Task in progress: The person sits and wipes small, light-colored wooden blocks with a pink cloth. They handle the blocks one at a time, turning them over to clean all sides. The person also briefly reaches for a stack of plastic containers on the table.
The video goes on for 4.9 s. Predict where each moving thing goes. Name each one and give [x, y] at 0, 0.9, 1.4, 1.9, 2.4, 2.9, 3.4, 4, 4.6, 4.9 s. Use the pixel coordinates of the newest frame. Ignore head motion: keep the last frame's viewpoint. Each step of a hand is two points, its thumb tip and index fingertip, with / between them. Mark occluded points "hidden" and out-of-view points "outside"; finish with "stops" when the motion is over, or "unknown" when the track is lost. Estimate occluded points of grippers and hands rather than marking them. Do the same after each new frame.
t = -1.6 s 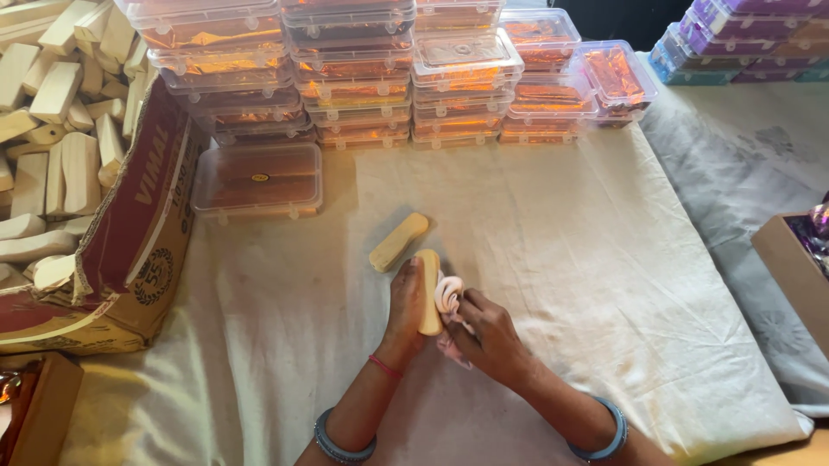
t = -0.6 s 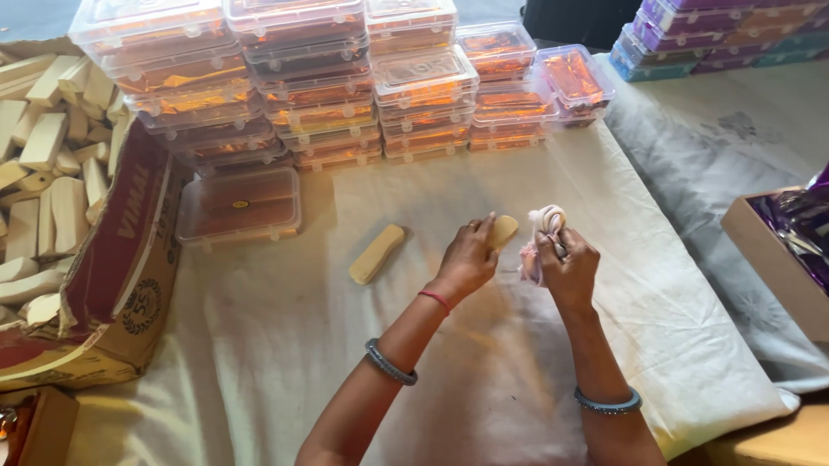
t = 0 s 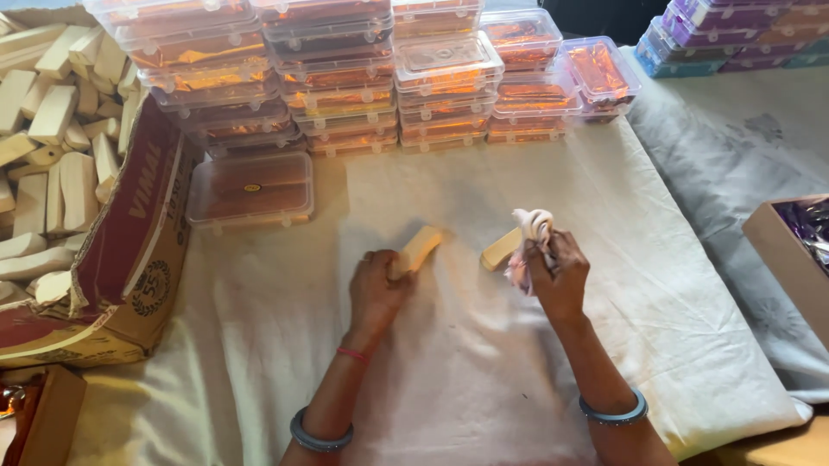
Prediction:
light wooden block: [414, 252] [458, 270] [459, 268] [461, 264] [459, 268] [458, 271] [452, 264] [457, 265] [456, 272] [460, 276]
pink cloth: [530, 242] [452, 278] [437, 284] [444, 283] [480, 264] [444, 283] [474, 266] [479, 260] [452, 278] [456, 279]
left hand: [409, 273]/[392, 253] [449, 296]/[441, 268] [446, 297]/[442, 258] [455, 294]/[452, 268] [444, 279]/[442, 264] [450, 291]/[448, 275] [442, 279]/[432, 255] [444, 291]/[440, 262] [446, 290]/[439, 255] [447, 301]/[447, 267]
right hand: [535, 243]/[537, 233] [464, 293]/[457, 268] [453, 302]/[442, 280] [460, 295]/[453, 277] [487, 265]/[486, 248] [451, 292]/[449, 275] [483, 275]/[479, 253] [482, 267]/[482, 247] [460, 285]/[457, 274] [453, 284]/[457, 276]

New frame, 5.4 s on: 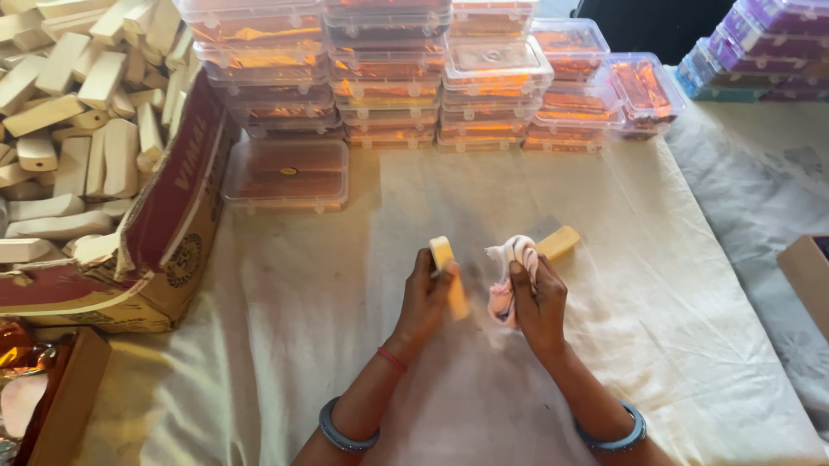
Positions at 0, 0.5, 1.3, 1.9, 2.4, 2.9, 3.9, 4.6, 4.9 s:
light wooden block: [449, 277] [455, 294] [459, 288] [454, 284] [455, 284] [461, 296] [433, 276] [440, 277] [469, 278]
pink cloth: [512, 274] [478, 281] [487, 272] [456, 294] [464, 285] [467, 292] [471, 297] [447, 319] [509, 277]
left hand: [455, 266]/[450, 258] [428, 254]/[475, 255] [427, 252]/[471, 245] [421, 250]/[456, 238] [422, 249]/[462, 240] [440, 258]/[476, 259] [419, 254]/[443, 258] [428, 260]/[432, 241] [442, 272]/[454, 271]
right hand: [515, 262]/[511, 258] [476, 282]/[479, 264] [489, 269]/[488, 251] [465, 309]/[459, 299] [461, 303]/[464, 280] [470, 306]/[467, 292] [476, 304]/[471, 289] [449, 330]/[453, 316] [503, 288]/[510, 272]

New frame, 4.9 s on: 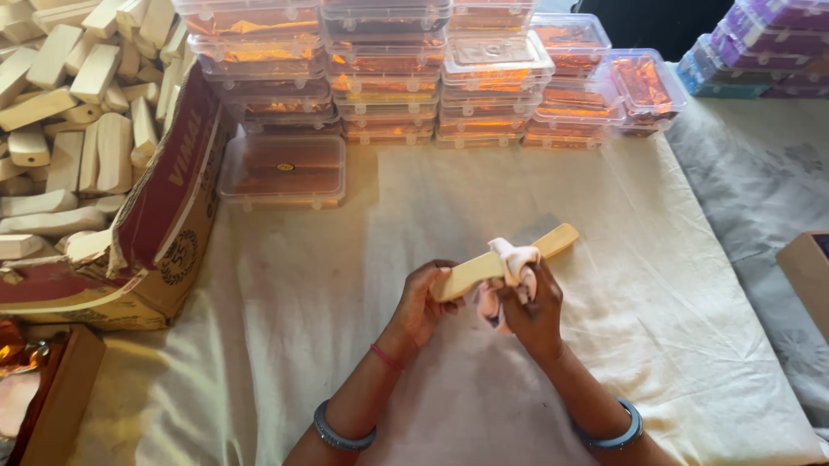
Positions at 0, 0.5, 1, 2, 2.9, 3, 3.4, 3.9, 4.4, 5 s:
light wooden block: [468, 276] [463, 277] [462, 280] [453, 270] [448, 277] [446, 271] [465, 292] [474, 300] [447, 280] [425, 274]
pink cloth: [508, 274] [480, 273] [467, 282] [448, 310] [458, 294] [445, 313] [488, 268] [499, 274] [474, 280] [448, 315]
left hand: [441, 269]/[453, 268] [433, 252]/[465, 243] [438, 258]/[468, 258] [435, 255]/[460, 255] [424, 252]/[462, 257] [417, 253]/[455, 258] [445, 259]/[476, 271] [480, 284]/[486, 292] [439, 257]/[458, 255] [427, 254]/[434, 258]
right hand: [502, 285]/[509, 269] [488, 284]/[477, 263] [472, 296]/[467, 284] [457, 320]/[451, 316] [468, 303]/[461, 293] [461, 324]/[451, 321] [497, 277]/[484, 259] [506, 278]/[499, 262] [472, 293]/[470, 270] [463, 333]/[451, 325]

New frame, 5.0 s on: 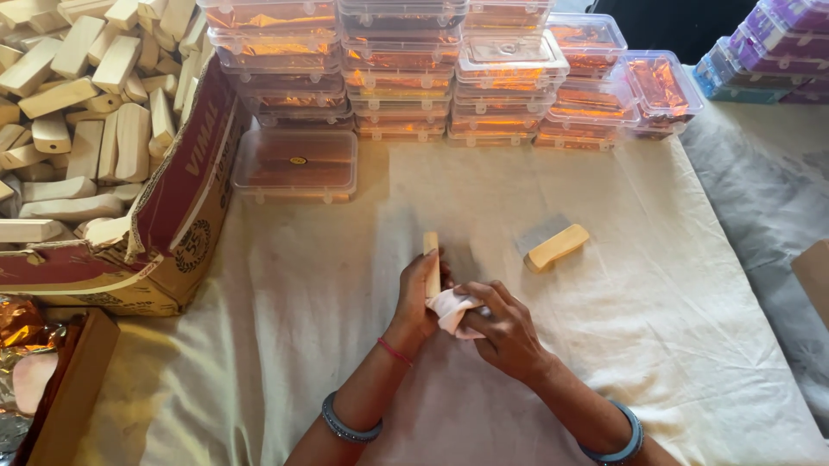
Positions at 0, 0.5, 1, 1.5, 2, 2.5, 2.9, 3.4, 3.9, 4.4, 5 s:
light wooden block: [433, 271] [440, 269] [450, 276] [457, 283] [455, 271] [443, 270] [446, 273] [463, 287] [464, 291] [443, 274] [470, 290]
pink cloth: [455, 312] [489, 287] [450, 292] [473, 289] [451, 298] [501, 275] [491, 282] [475, 282] [496, 275] [459, 312] [505, 271]
left hand: [435, 251]/[442, 255] [427, 251]/[444, 255] [438, 259]/[461, 258] [435, 249]/[474, 260] [426, 247]/[461, 260] [428, 248]/[445, 258] [424, 248]/[449, 254] [442, 255]/[480, 270] [462, 262]/[481, 270] [429, 249]/[447, 252] [480, 285]/[490, 287]
right hand: [469, 330]/[457, 322] [498, 292]/[489, 276] [465, 322]/[452, 293] [476, 296]/[469, 283] [453, 334]/[452, 292] [515, 286]/[505, 260] [496, 306]/[489, 280] [481, 306]/[473, 285] [494, 289]/[495, 265] [464, 333]/[456, 306] [504, 294]/[501, 267]

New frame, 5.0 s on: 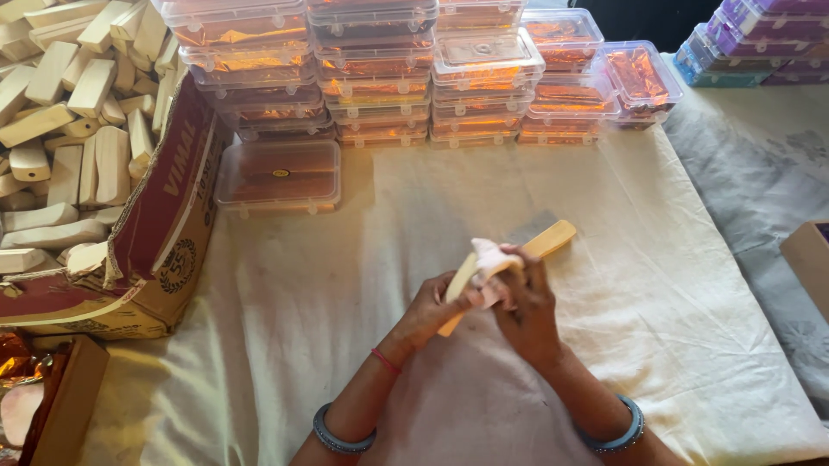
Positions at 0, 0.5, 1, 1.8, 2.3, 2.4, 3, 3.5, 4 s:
light wooden block: [457, 291] [456, 295] [422, 273] [532, 218] [550, 229] [556, 230] stops
pink cloth: [491, 271] [486, 278] [446, 316] [624, 228] [624, 230] [627, 226] [502, 263] [488, 276] [491, 274]
left hand: [467, 285]/[479, 287] [458, 271]/[473, 276] [429, 261]/[426, 251] [544, 205]/[539, 202] [544, 262]/[547, 217] [546, 263]/[554, 220] [442, 324]/[434, 278] [9, 399]/[7, 376] outside
right hand: [492, 293]/[486, 267] [478, 288]/[482, 270] [441, 330]/[446, 305] [608, 228]/[626, 231] [614, 223]/[630, 222] [611, 226]/[630, 230] [501, 280]/[500, 251] [492, 296]/[480, 268] [494, 295]/[484, 265]

